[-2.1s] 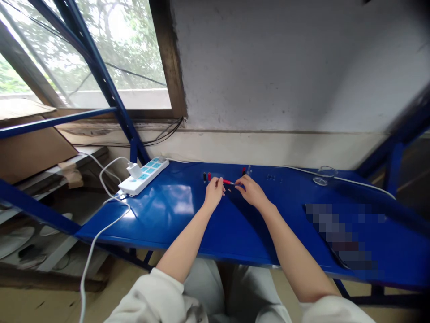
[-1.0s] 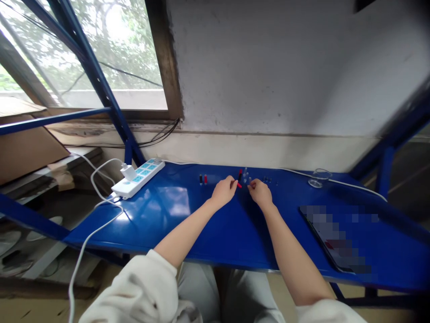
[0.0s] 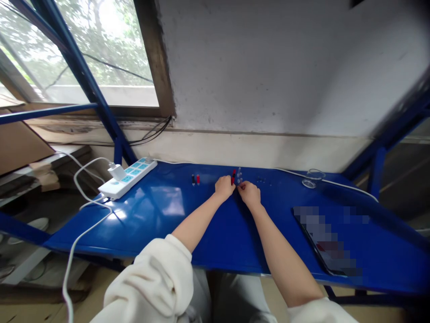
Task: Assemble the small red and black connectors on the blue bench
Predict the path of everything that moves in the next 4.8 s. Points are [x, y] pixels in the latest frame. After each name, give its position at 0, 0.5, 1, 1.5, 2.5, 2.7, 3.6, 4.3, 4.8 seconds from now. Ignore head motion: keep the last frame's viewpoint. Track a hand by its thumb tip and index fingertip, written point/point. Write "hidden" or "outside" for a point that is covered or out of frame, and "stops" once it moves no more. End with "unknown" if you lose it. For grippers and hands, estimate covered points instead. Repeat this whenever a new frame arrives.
red connector: [198, 179] [198, 179] [198, 179] [204, 181] [216, 183] [218, 183] [217, 183] [230, 183] [231, 185]
clear plastic connector sleeve: hidden hidden hidden hidden [222, 184] [223, 187] [241, 191] stops
left hand: [232, 184]/[232, 184] [231, 189]/[228, 186] [210, 189]/[205, 176] [202, 185]/[201, 176] [211, 180]/[212, 182] [215, 181]/[214, 180] [221, 186]/[219, 187] [232, 187]/[231, 188] [233, 189]/[231, 190]
right hand: [239, 187]/[240, 188] [239, 188]/[241, 188] [231, 189]/[234, 194] [219, 194]/[222, 200] [224, 187]/[224, 185] [224, 188]/[223, 186] [242, 196]/[243, 194] [240, 192]/[241, 192] [239, 191]/[241, 192]

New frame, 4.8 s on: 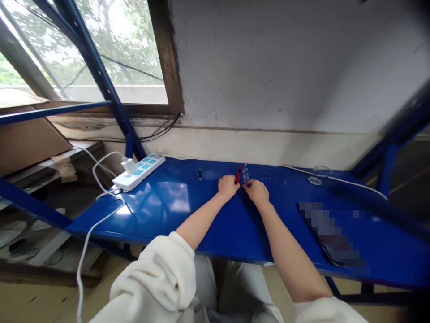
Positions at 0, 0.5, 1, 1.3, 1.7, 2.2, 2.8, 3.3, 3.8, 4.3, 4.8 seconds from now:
black connector: [200, 174] [200, 174] [209, 175] [213, 175] [221, 176] [224, 179] [223, 180] [221, 180] [220, 179] [219, 177] [210, 170]
left hand: [238, 184]/[237, 185] [232, 181]/[231, 175] [200, 172]/[198, 161] [200, 174]/[202, 168] [219, 176]/[220, 173] [224, 179]/[225, 176] [222, 175]/[224, 178] [218, 172]/[216, 183] [217, 170]/[212, 183] [214, 168]/[217, 179] [214, 169]/[215, 170]
right hand: [244, 186]/[247, 187] [244, 186]/[247, 186] [234, 187]/[235, 191] [228, 190]/[231, 196] [233, 178]/[232, 185] [232, 177]/[232, 187] [232, 178]/[231, 187] [228, 180]/[227, 187] [228, 182]/[225, 185] [228, 183]/[226, 178] [235, 183]/[234, 182]

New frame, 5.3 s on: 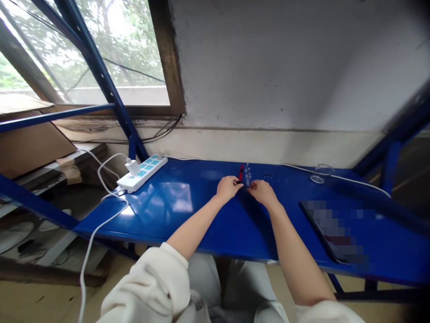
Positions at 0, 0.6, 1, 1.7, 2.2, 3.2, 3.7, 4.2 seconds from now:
black connector: [237, 182] [239, 184] [238, 186] [217, 178] [222, 177] [223, 178] [225, 181] [226, 181]
clear plastic connector sleeve: [248, 186] [248, 188] [247, 187] [233, 181] stops
left hand: [243, 185]/[240, 184] [240, 189]/[241, 179] [238, 187]/[241, 184] [221, 177]/[220, 177] [222, 177]/[222, 176] [227, 179]/[228, 174] [227, 181]/[227, 180] [229, 183]/[228, 183]
right hand: [249, 190]/[250, 190] [248, 190]/[250, 190] [248, 191]/[249, 190] [235, 188]/[238, 190] [234, 189]/[236, 190] [233, 185]/[234, 185] stops

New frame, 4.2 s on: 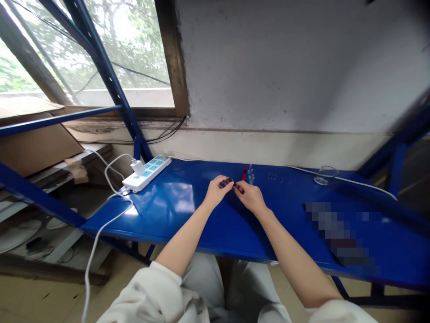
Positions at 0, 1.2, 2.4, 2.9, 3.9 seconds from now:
black connector: [230, 181] [204, 176] stops
left hand: [233, 184]/[232, 184] [205, 181]/[203, 181] [240, 185]/[242, 187] [237, 181]/[239, 183] [240, 182]/[244, 170]
right hand: [235, 188]/[236, 188] [256, 180]/[256, 180] [250, 188]/[254, 187] [250, 186]/[251, 187] [246, 184]/[247, 186]

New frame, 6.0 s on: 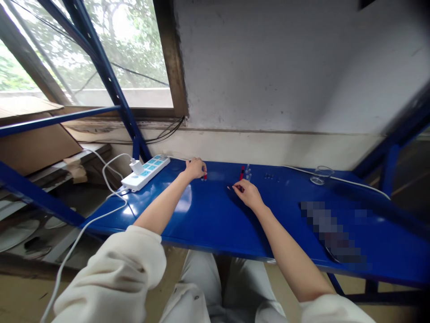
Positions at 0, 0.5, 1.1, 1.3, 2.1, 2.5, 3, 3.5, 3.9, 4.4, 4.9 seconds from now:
red connector: [242, 177] [242, 177] [242, 177] [242, 177] [242, 177] [239, 178] [235, 179] [233, 181] [232, 180] [234, 180] [235, 183]
clear plastic connector sleeve: [247, 178] [247, 178] [247, 178] [247, 178] [247, 178] [247, 178] [248, 180] [247, 181] [241, 183] stops
left hand: [206, 174]/[205, 173] [207, 173]/[206, 172] [207, 173]/[206, 172] [207, 173]/[206, 172] [234, 176]/[239, 169] [239, 183]/[244, 172] [234, 179]/[234, 178] [230, 182]/[230, 181] [230, 181]/[230, 180] [231, 181]/[232, 178] [235, 184]/[235, 183]
right hand: [235, 187]/[234, 188] [236, 187]/[235, 189] [236, 186]/[235, 189] [236, 187]/[235, 188] [250, 187]/[251, 189] [249, 185]/[251, 184] [248, 183]/[250, 182] [248, 182]/[249, 183] [243, 186]/[243, 187] [243, 186]/[242, 188] [239, 185]/[239, 187]

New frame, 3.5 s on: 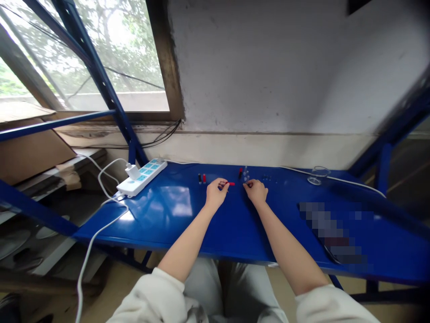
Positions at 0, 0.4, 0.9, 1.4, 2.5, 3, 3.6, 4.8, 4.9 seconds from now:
red connector: [230, 184] [230, 183] [232, 183] [233, 185] [207, 179] stops
black connector: [240, 175] [240, 175] [240, 175] [240, 175] [240, 175] [240, 175] hidden [222, 187] [221, 186]
clear plastic connector sleeve: [245, 183] [239, 186] [237, 186] [236, 188] hidden hidden hidden hidden hidden
left hand: [228, 185]/[228, 183] [228, 184]/[227, 182] [229, 184]/[230, 181] [233, 186]/[233, 185] [208, 176]/[208, 175] [216, 168]/[217, 164] [235, 184]/[241, 169] [227, 186]/[226, 185] [226, 185]/[225, 184]
right hand: [246, 184]/[247, 185] [241, 188]/[241, 189] [241, 188]/[240, 190] [237, 188]/[237, 189] [234, 187]/[234, 189] [235, 187]/[235, 190] [246, 188]/[246, 187] [239, 184]/[242, 179] [239, 184]/[243, 179]

